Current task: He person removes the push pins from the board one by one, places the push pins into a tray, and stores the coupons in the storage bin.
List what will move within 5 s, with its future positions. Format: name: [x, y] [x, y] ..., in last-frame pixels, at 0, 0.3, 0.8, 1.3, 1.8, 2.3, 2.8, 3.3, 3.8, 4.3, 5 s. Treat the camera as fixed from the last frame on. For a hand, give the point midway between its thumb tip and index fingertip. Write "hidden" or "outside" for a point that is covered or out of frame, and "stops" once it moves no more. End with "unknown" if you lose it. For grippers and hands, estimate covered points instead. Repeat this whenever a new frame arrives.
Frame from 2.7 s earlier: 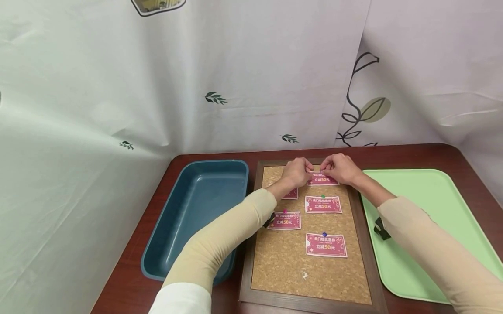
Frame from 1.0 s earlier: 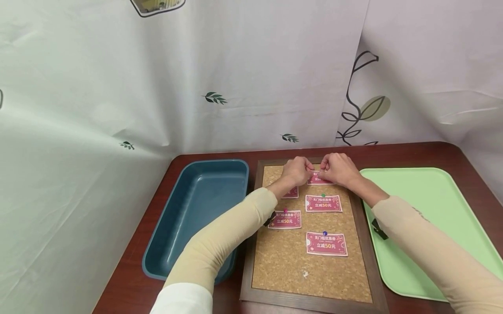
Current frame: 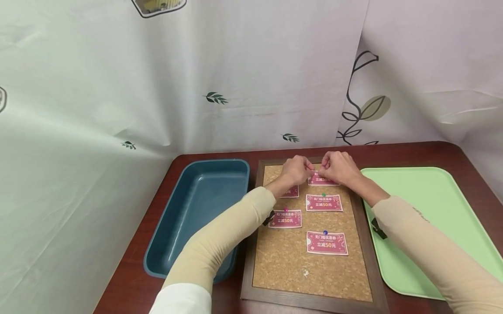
pink coupon: [322, 179] [321, 177] [309, 177] [277, 182] [252, 191] [236, 191] [230, 194] [226, 193] stops
left hand: [311, 172] [311, 170] [297, 166] [264, 172] [238, 182] [223, 187] [217, 188] [211, 187] [208, 184] [205, 168] [238, 154]
right hand: [324, 169] [324, 169] [328, 172] [351, 182] [380, 189] [395, 191] [398, 191] [400, 188] [400, 184] [391, 170] [337, 166]

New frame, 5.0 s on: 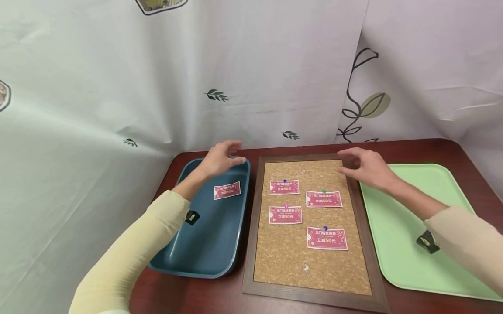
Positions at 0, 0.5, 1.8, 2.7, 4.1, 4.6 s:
left hand: [239, 151] [261, 160] [272, 180] [272, 185] stops
right hand: [337, 163] [305, 170] [280, 179] stops

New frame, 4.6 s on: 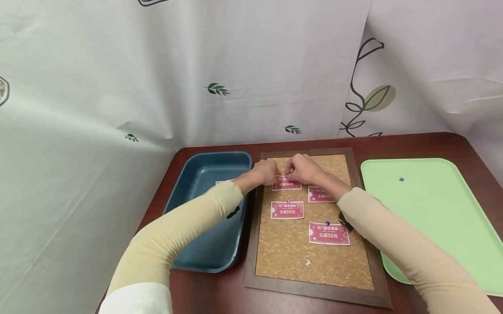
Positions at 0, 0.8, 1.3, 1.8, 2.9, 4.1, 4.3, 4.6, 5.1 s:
pink coupon: [287, 183] [286, 182] [284, 179] [275, 171] [234, 173] [231, 192] stops
left hand: [274, 184] [274, 180] [273, 174] [261, 165] [215, 170] [213, 187] [212, 185] [211, 179] [218, 160]
right hand: [285, 177] [286, 177] [291, 168] [311, 160] [397, 167] [411, 180] [412, 179] [413, 173] [405, 157]

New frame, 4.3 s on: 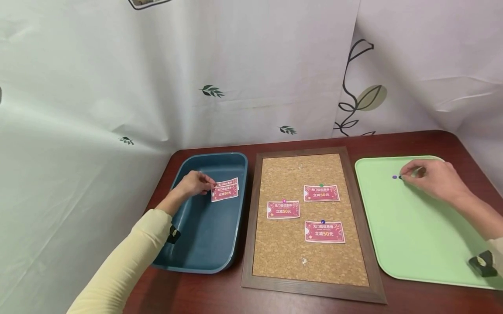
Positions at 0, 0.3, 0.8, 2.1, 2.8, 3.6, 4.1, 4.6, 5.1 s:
left hand: [209, 187] [207, 180] [214, 161] [280, 158] [300, 176] [308, 189] stops
right hand: [404, 177] [405, 171] [397, 155] [331, 173] [320, 187] stops

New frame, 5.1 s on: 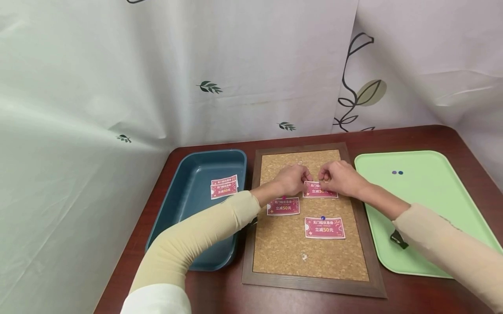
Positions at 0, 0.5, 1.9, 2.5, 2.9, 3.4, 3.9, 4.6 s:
pink coupon: [320, 190] [320, 190] [263, 165] [239, 171] [231, 175] [225, 182] [224, 187] [225, 193]
left hand: [307, 186] [307, 184] [247, 159] [223, 167] [214, 171] [208, 179] [207, 185] [208, 188]
right hand: [321, 183] [321, 182] [363, 167] [392, 170] [402, 172] stops

